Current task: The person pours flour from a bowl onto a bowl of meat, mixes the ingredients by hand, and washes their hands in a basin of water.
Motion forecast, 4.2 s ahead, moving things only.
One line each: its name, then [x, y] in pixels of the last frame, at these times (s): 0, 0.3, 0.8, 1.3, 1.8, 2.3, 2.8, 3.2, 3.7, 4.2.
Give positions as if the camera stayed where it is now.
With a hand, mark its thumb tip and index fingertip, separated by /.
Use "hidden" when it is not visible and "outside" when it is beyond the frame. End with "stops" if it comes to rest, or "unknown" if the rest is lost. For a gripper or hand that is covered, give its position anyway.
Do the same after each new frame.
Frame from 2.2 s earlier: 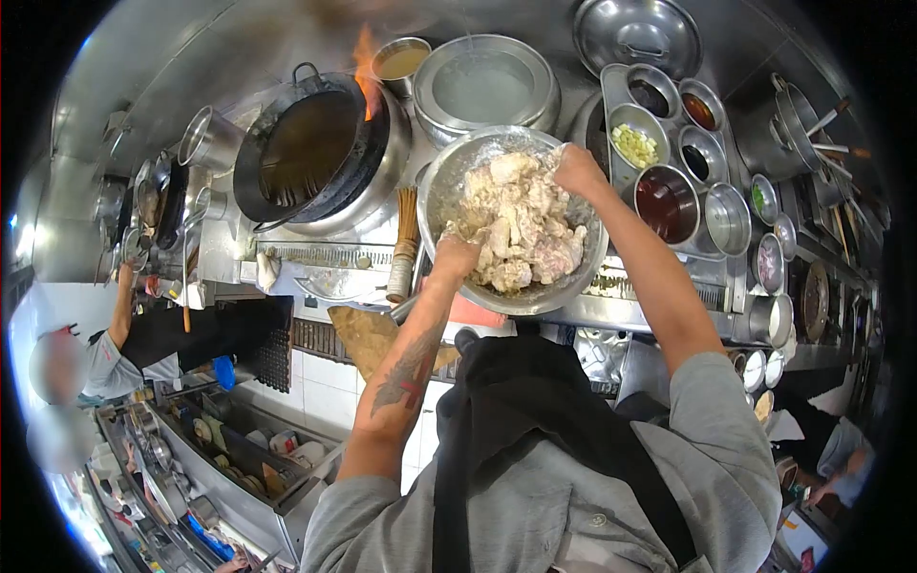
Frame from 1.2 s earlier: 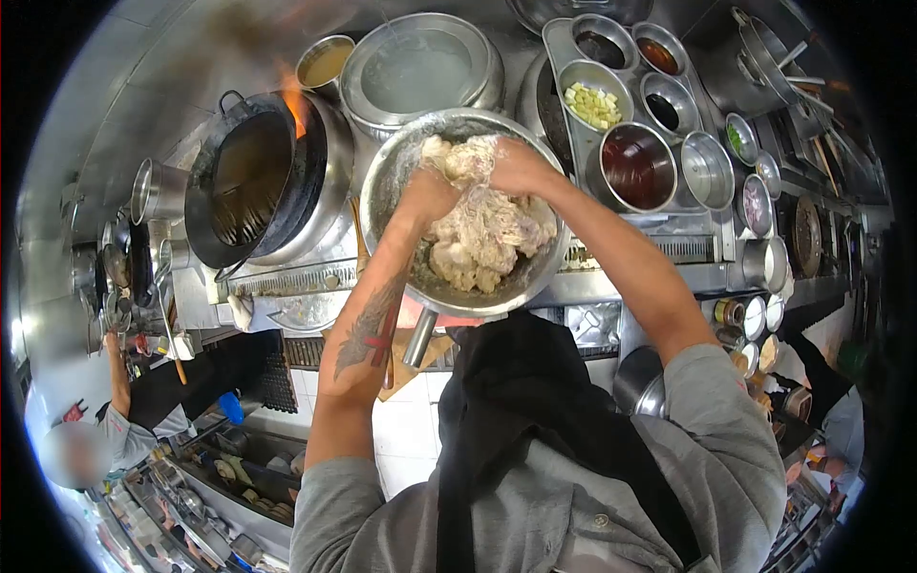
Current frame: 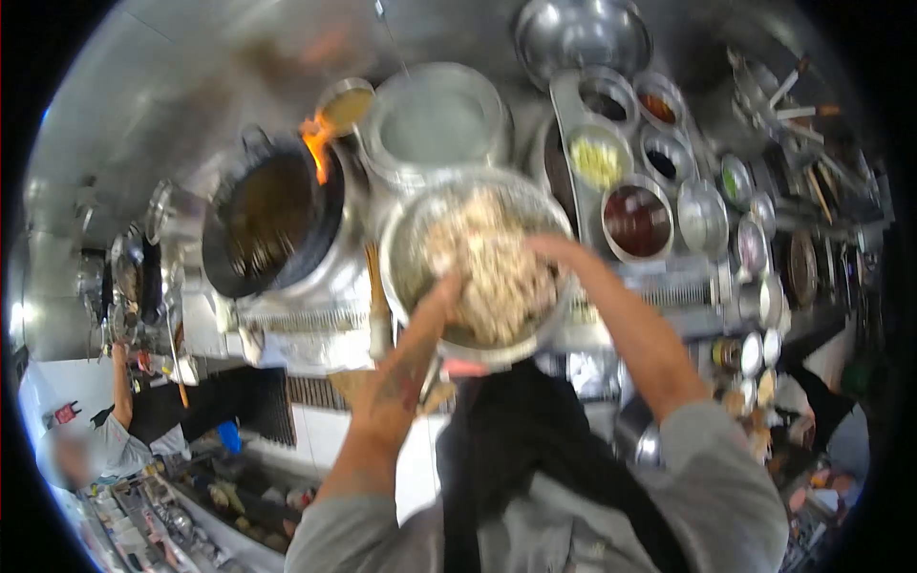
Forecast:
batter-coated meat pieces: [494, 269] [496, 261] [500, 245] [487, 270] [486, 258] [487, 255] [483, 242] [479, 274] [476, 261] [472, 261]
left hand: [463, 243]/[482, 262] [483, 245]/[501, 258] [483, 235]/[470, 227] [468, 250]/[482, 224] [438, 240]/[435, 223] [474, 228]/[474, 210] [460, 282]/[452, 266] [442, 242]/[433, 229] [444, 286]/[449, 282] [479, 276]/[479, 280]
right hand: [517, 230]/[516, 227] [520, 235]/[517, 241] [521, 223]/[523, 219] [530, 235]/[535, 234] [514, 219]/[521, 213] [481, 183]/[476, 194] [492, 292]/[490, 286] [493, 234]/[490, 227] [520, 240]/[529, 234] [508, 268]/[506, 258]

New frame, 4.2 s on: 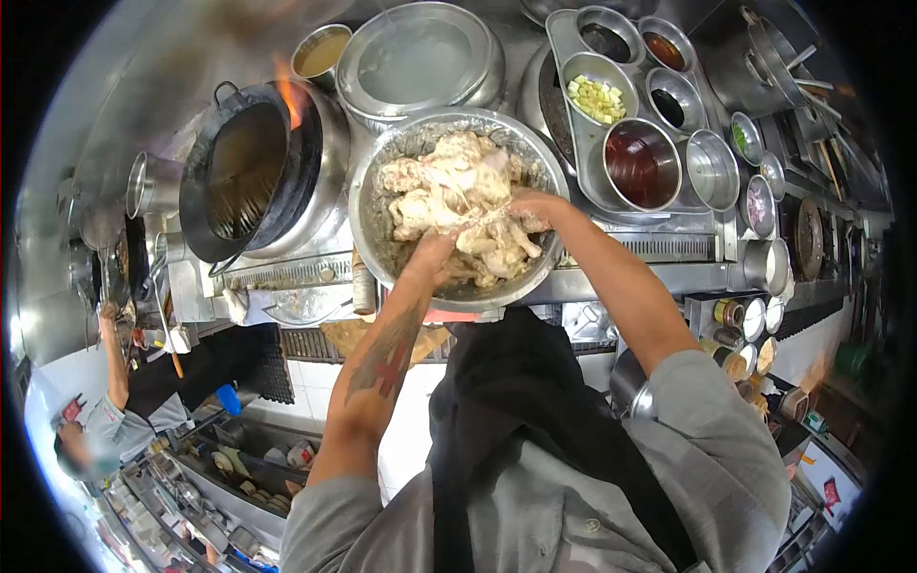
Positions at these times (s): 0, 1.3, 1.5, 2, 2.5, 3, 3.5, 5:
batter-coated meat pieces: [458, 203] [469, 212] [463, 212] [439, 223] [443, 207] stops
left hand: [464, 219]/[466, 223] [436, 208]/[430, 187] [427, 249]/[426, 239] [379, 236]/[370, 220] [321, 180]/[322, 188] [345, 141]/[351, 133] [349, 126]/[361, 120] [323, 140]/[338, 135]
right hand: [497, 211]/[495, 200] [483, 180]/[479, 171] [486, 241]/[487, 231] [437, 223]/[428, 204] [391, 80]/[396, 77] [314, 145]/[312, 152] [359, 79]/[348, 85] [340, 137]/[331, 133]

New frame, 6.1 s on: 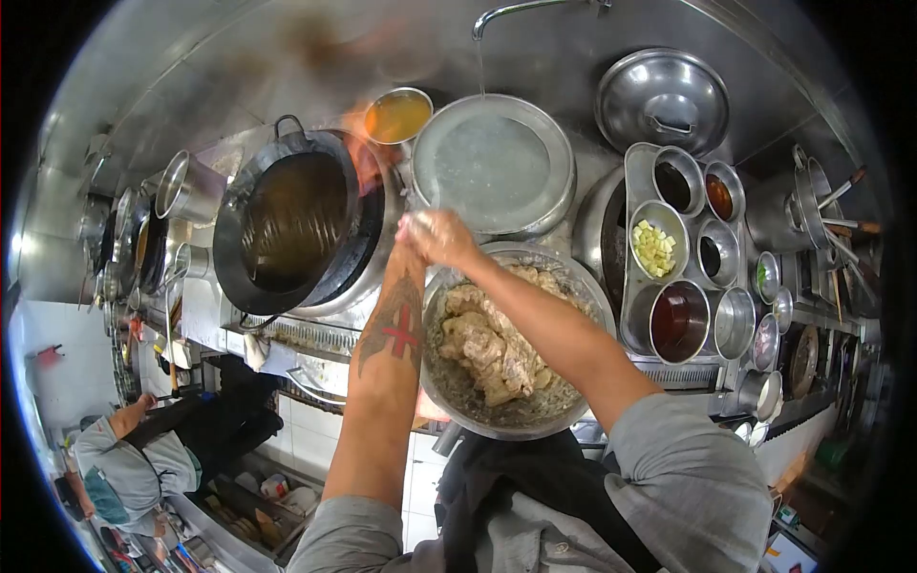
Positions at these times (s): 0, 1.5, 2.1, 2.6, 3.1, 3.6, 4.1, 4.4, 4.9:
batter-coated meat pieces: [500, 338] [500, 338] [500, 338] [500, 338] [500, 338] [500, 338] [500, 338] [500, 338] [509, 321]
left hand: [428, 214]/[434, 210] [552, 146]/[559, 152] [601, 198]/[603, 215] [450, 232]/[432, 247] [437, 228]/[434, 229] [441, 240]/[448, 241] [456, 220]/[459, 214] [431, 245]/[436, 240] [425, 322]/[429, 324]
right hand: [408, 220]/[405, 226] [583, 178]/[575, 180] [587, 230]/[590, 225] [473, 189]/[476, 192] [426, 235]/[445, 238] [464, 174]/[457, 189] [417, 188]/[436, 215] [511, 163]/[518, 168] [617, 354]/[619, 350]

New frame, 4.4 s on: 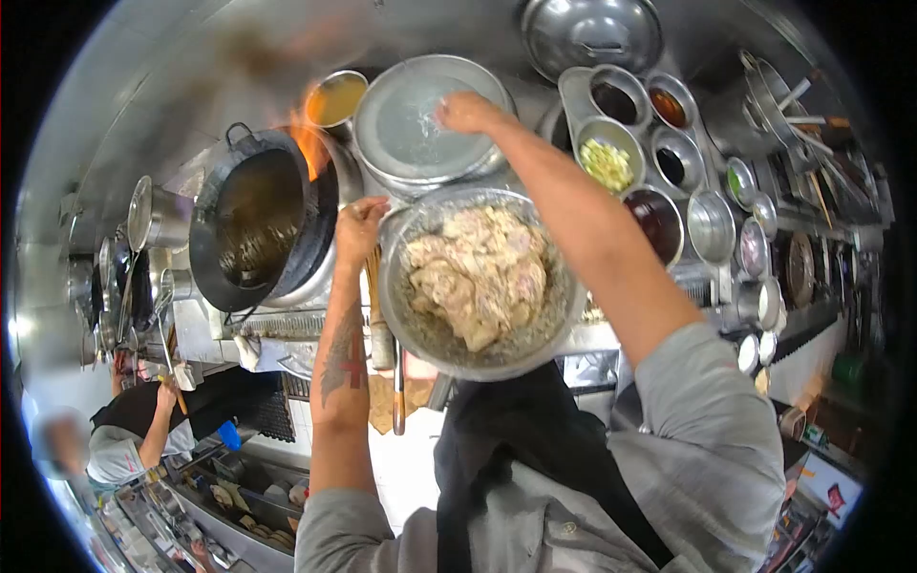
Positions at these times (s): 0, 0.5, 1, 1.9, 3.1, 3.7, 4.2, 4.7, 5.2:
large steel mixing bowl: [483, 284] [482, 274] [474, 269] [691, 346] [706, 329] stops
batter-coated meat pieces: [479, 274] [477, 267] [471, 264] [683, 347] [701, 323] stops
perforated steel skimmer: [441, 390] [441, 390] [441, 390] [441, 390] [487, 273] [485, 259] stops
left hand: [380, 201]/[384, 196] [387, 274]/[392, 276] [383, 272]/[386, 273] [677, 315]/[678, 316] [507, 398]/[494, 360] [432, 117]/[425, 128] [494, 118]/[495, 129] [442, 157]/[446, 163] [499, 165]/[503, 158]
right hand: [441, 110]/[450, 114] [589, 272]/[591, 269] [570, 307]/[568, 303] [719, 409]/[716, 405] [472, 224]/[475, 211] [450, 145]/[451, 146] [451, 137]/[454, 141] [437, 132]/[439, 134] [447, 131]/[472, 149]

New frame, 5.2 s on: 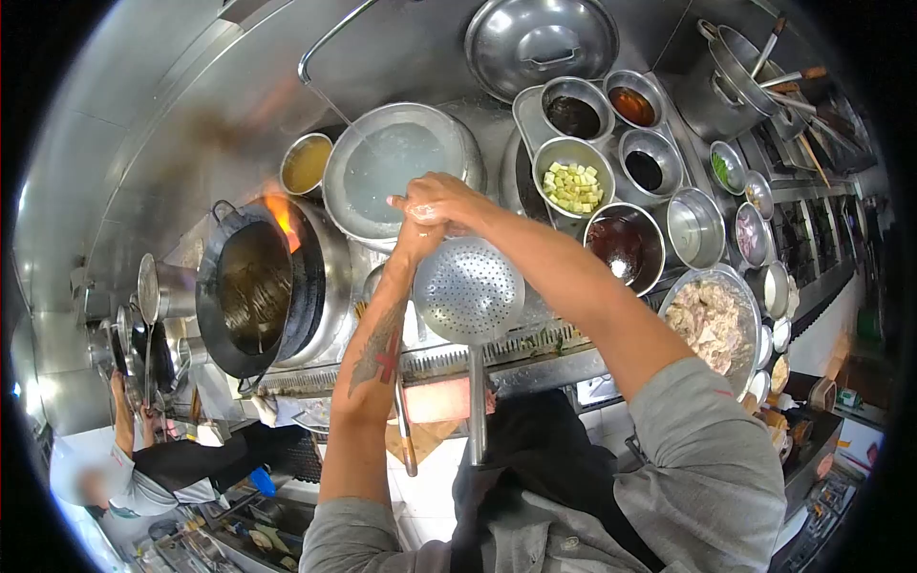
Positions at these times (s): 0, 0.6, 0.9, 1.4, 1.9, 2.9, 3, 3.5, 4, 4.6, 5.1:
left hand: [454, 217]/[457, 209] [347, 192]/[397, 177] [383, 170]/[424, 157] [384, 176]/[399, 182] [420, 174]/[408, 164] [476, 182]/[481, 193] [468, 172]/[474, 174] [411, 171]/[419, 182] [450, 227]/[443, 214] [427, 240]/[425, 241] [441, 258]/[438, 232]
right hand: [393, 196]/[425, 206] [377, 192]/[387, 187] [401, 168]/[418, 169] [394, 176]/[402, 188] [428, 133]/[427, 151] [474, 235]/[477, 200] [475, 230]/[472, 198] [476, 252]/[476, 236] [466, 257]/[458, 252] [374, 231]/[386, 232] [400, 164]/[413, 169]

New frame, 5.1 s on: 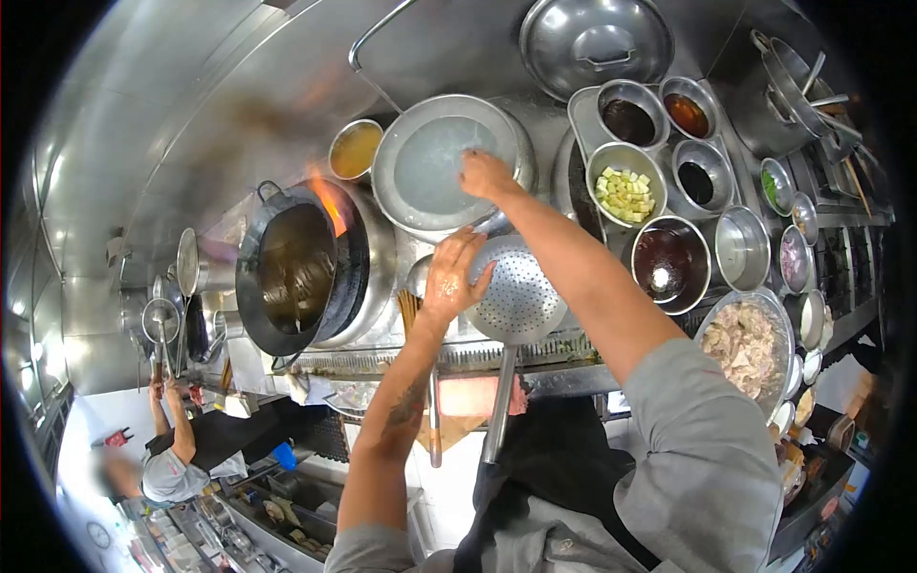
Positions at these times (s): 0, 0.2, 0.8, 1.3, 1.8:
left hand: [490, 258]/[489, 232] [463, 223]/[453, 208] [417, 215]/[457, 196] [457, 173]/[484, 179] [459, 286]/[458, 283]
right hand: [452, 158]/[465, 163] [443, 179]/[441, 193] [446, 160]/[453, 174] [456, 188]/[448, 193] [490, 280]/[498, 263]

